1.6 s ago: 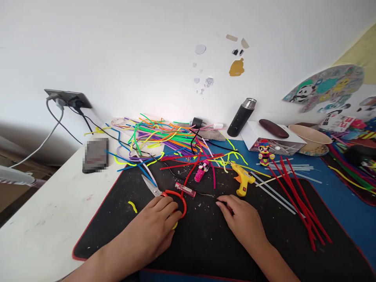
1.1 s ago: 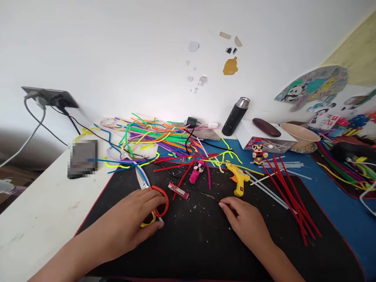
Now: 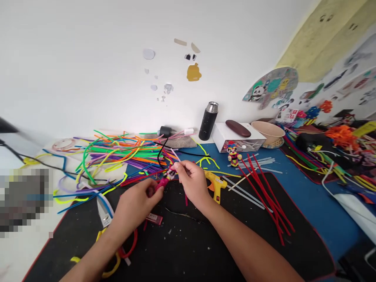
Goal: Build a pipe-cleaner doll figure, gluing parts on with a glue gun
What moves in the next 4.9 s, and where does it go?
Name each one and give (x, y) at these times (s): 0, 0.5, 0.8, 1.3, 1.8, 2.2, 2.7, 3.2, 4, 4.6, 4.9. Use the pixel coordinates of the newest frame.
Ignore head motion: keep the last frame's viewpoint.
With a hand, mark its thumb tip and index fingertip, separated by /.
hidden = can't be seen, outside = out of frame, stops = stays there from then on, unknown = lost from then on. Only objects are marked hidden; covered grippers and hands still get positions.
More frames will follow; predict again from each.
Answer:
pink pipe-cleaner doll: (166, 179) (147, 160) (162, 168) (166, 174) (199, 151) (210, 148) (202, 153) (123, 236) (210, 189) (194, 244) (180, 241)
left hand: (163, 186)/(157, 193) (147, 171)/(145, 179) (159, 182)/(154, 187) (155, 187)/(154, 186) (96, 165)/(98, 167) outside (46, 163)/(44, 168) (93, 162)/(86, 165) (5, 175)/outside outside outside
right hand: (176, 163)/(172, 171) (169, 150)/(160, 158) (177, 153)/(170, 165) (171, 157)/(166, 163) (207, 135)/(202, 144) (219, 133)/(212, 138) (207, 137)/(198, 142) (112, 209)/(109, 213) (211, 170)/(205, 174) (188, 216)/(184, 220) (172, 216)/(171, 220)

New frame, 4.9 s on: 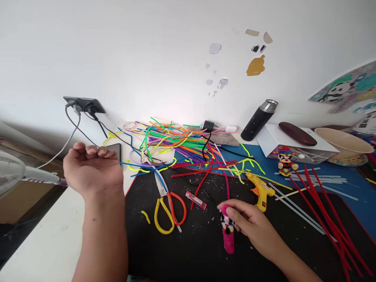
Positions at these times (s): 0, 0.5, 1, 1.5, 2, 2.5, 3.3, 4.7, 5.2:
pink pipe-cleaner doll: (227, 230) (219, 212) (220, 208) (222, 205) (221, 205) (222, 199) (235, 176) (213, 169) (216, 173)
left hand: (84, 150)/(80, 148) (101, 152)/(110, 155) (166, 199)/(170, 186) (170, 193)/(171, 184) (205, 205)/(206, 205) (217, 218)/(218, 216) (222, 178)/(225, 172) (218, 179)/(206, 176) (221, 183)/(207, 178)
right hand: (224, 205)/(217, 208) (216, 195)/(212, 198) (217, 188)/(213, 190) (227, 189)/(223, 191) (219, 220)/(225, 221) (222, 212)/(225, 217) (215, 223)/(214, 227) (216, 160)/(212, 170) (217, 168)/(213, 176)

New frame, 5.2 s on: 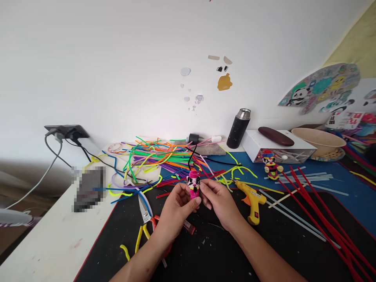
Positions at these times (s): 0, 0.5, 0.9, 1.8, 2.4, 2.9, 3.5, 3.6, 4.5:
pink pipe-cleaner doll: (194, 187) (195, 188) (196, 187) (201, 198) (211, 197) (213, 198) (211, 206) stops
left hand: (203, 197)/(191, 194) (202, 197)/(191, 193) (201, 196)/(191, 194) (195, 199)/(194, 199) (204, 195)/(202, 196) (206, 200)/(204, 202) (178, 161)/(181, 152) (178, 160)/(182, 152) (185, 168)/(188, 170)
right hand: (199, 181)/(198, 190) (200, 182)/(198, 187) (201, 181)/(198, 187) (219, 168)/(212, 173) (220, 169)/(212, 174) (217, 171)/(209, 176) (215, 173)/(207, 178) (214, 173)/(207, 178) (210, 178)/(202, 182)

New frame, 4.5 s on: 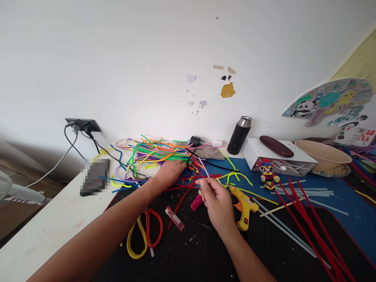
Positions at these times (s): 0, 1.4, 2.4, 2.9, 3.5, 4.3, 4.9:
blue pipe cleaner: hidden hidden hidden hidden hidden (117, 115) (176, 219)
left hand: (182, 168)/(185, 171) (183, 167)/(183, 170) (180, 167)/(183, 168) (181, 167)/(182, 170) (180, 169)/(181, 171) (88, 82)/(92, 83) (159, 156)/(158, 157)
right hand: (201, 179)/(195, 182) (203, 178)/(197, 182) (201, 180)/(194, 184) (197, 182)/(192, 189) (193, 185)/(188, 190) (192, 186)/(188, 192) (197, 178)/(192, 183)

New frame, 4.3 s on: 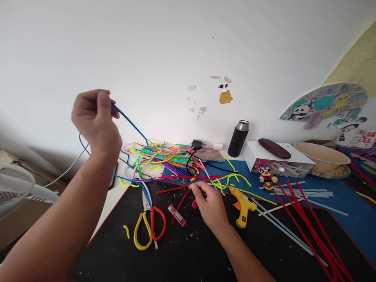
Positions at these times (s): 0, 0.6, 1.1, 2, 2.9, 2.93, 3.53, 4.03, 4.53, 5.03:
blue pipe cleaner: (129, 121) (178, 213) (175, 193) (206, 234) (193, 209) (194, 209) (193, 214) (193, 217) (194, 220) (195, 226)
multicolored pipe-cleaner doll with red and blue hat: (266, 176) (266, 176) (266, 176) (266, 176) (266, 176) (266, 176) (265, 176) (264, 174) (261, 170) (266, 171)
left hand: (109, 97)/(112, 97) (164, 157)/(162, 158) (165, 167)/(165, 170) (179, 176)/(177, 178) (171, 173)/(168, 174) (171, 173)/(169, 173) (173, 175)/(171, 174) (175, 176)/(170, 175) (176, 175)/(174, 180) (180, 178)/(175, 183)
right hand: (193, 184)/(189, 190) (197, 176)/(192, 182) (175, 191)/(172, 198) (184, 190)/(178, 195) (271, 177)/(270, 179) (271, 177)/(272, 179) (261, 171)/(270, 173) (262, 171)/(267, 172) (261, 170)/(263, 169) (267, 170)/(267, 170)

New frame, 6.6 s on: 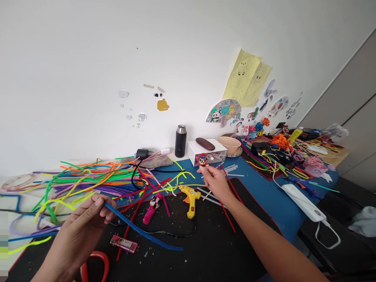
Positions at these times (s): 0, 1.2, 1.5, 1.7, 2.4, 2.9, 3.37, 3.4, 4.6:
blue pipe cleaner: (142, 233) (125, 207) (131, 201) (132, 202) (137, 204) (135, 200) (128, 206) stops
left hand: (107, 198)/(104, 204) (93, 197)/(89, 200) (97, 198)/(95, 198) (97, 199)/(95, 198) (117, 203)/(114, 205) (108, 198)/(112, 206) (120, 203)/(124, 206) (120, 203)/(124, 206) (113, 202)/(115, 203)
right hand: (201, 167)/(198, 173) (126, 212)/(122, 222) (131, 205)/(127, 205) (135, 200)/(130, 209) (131, 207)/(128, 211) (137, 199)/(131, 209) (130, 206)/(128, 218) stops

